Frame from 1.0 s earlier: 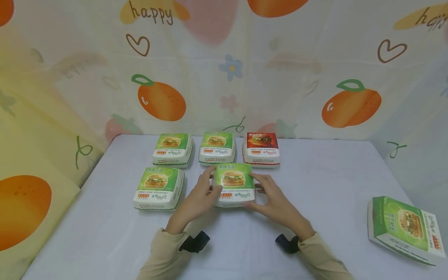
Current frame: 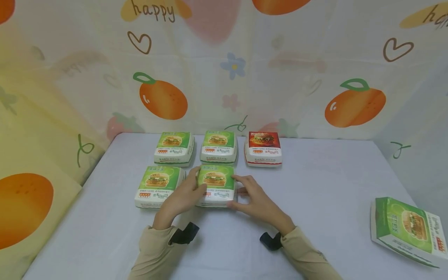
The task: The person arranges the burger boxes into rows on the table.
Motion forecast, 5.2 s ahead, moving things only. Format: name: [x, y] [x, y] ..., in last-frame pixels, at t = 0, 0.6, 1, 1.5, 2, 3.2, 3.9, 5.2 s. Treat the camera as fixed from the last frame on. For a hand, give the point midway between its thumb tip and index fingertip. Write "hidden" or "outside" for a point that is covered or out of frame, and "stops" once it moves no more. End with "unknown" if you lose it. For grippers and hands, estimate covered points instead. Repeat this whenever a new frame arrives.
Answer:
left hand: [198, 174] [198, 176] [197, 176] [200, 171] [207, 170] [260, 180] [286, 189] [330, 213]
right hand: [225, 189] [224, 191] [224, 191] [229, 188] [238, 185] [301, 177] [328, 181] [395, 191]

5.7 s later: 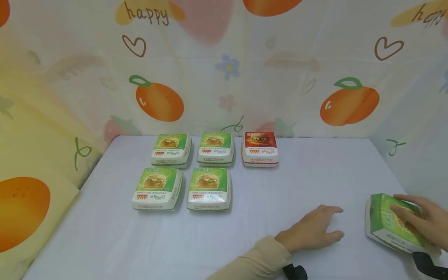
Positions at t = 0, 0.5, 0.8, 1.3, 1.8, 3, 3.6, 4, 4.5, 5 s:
green and white burger box: [402, 226] [388, 223] [377, 221] [368, 219] [357, 213] [315, 199] [307, 198] [305, 197] [294, 192] [284, 188]
left hand: [338, 221] [342, 222] [344, 222] [341, 216] [331, 208] [289, 188] [278, 187] [278, 187] [268, 179] [257, 175]
right hand: [389, 197] [381, 197] [371, 197] [358, 193] [353, 193] [319, 187] [312, 191] [311, 191] [303, 193] [293, 190]

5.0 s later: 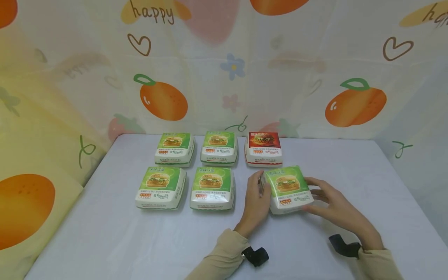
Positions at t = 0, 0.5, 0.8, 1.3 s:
green and white burger box: [288, 189] [278, 189] [275, 189] [271, 189]
left hand: [261, 175] [253, 174] [250, 175] [249, 178]
right hand: [297, 191] [289, 193] [287, 193] [283, 193]

